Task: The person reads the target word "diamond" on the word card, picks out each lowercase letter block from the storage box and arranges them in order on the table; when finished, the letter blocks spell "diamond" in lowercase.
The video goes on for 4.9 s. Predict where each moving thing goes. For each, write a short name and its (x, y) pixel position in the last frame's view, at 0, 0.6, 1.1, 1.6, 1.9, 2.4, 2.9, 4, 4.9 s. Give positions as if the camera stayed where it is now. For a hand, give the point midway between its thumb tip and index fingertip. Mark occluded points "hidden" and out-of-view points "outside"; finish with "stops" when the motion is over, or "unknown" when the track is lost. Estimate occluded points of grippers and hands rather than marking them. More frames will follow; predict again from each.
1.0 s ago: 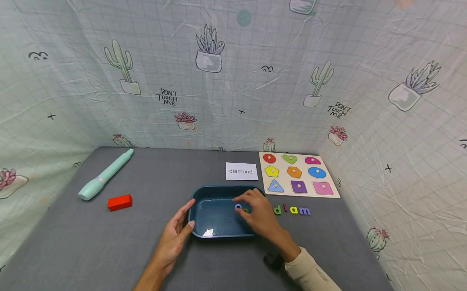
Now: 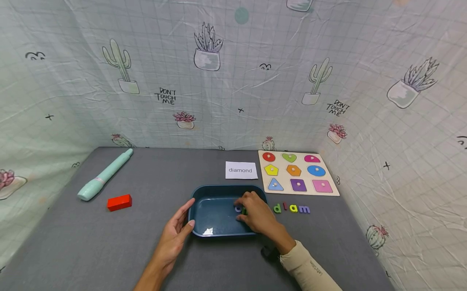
lavender letter o block: (238, 209) (238, 214) (236, 207) (237, 204) (241, 201) (256, 200) (270, 200) (304, 201) (319, 210)
right hand: (234, 212) (234, 215) (232, 210) (233, 205) (238, 202) (252, 201) (267, 201) (303, 202) (317, 211)

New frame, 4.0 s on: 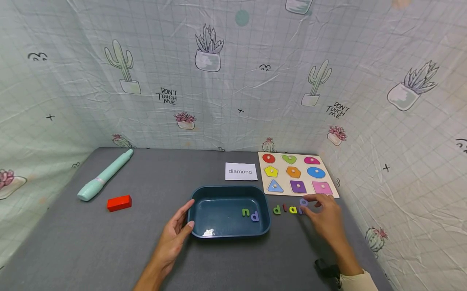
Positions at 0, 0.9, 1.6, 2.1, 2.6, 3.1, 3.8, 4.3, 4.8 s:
lavender letter o block: (304, 202) (318, 211) stops
right hand: (302, 204) (316, 213) (315, 213) (311, 207) (292, 203) (271, 207) (247, 207) (238, 206) (239, 210)

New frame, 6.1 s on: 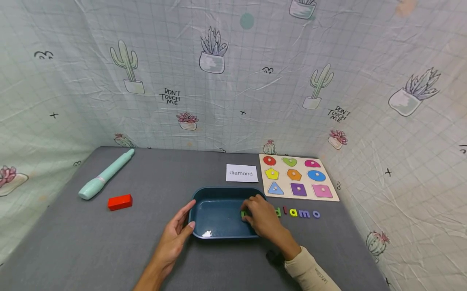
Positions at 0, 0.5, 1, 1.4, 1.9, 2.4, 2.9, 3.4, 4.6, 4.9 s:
green letter n block: (244, 214) (244, 211) (247, 205) (259, 202) (275, 201) (292, 200) (310, 200) (326, 201) (326, 216) (326, 216)
right hand: (240, 216) (239, 212) (243, 207) (255, 204) (271, 202) (289, 202) (308, 201) (323, 202) (324, 217) (324, 217)

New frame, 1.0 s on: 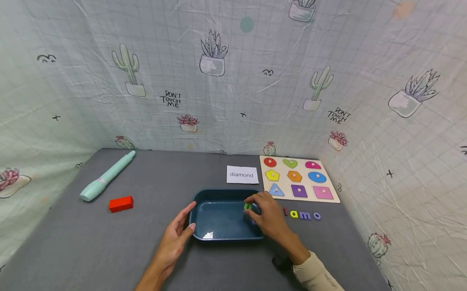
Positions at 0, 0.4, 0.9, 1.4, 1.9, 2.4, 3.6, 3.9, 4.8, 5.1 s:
green letter n block: (247, 207) (259, 204) (275, 202) (292, 201) (311, 201) (326, 202) (327, 217) stops
right hand: (244, 208) (255, 205) (271, 203) (289, 203) (308, 202) (324, 203) (325, 218) (325, 219) (298, 205) (275, 211)

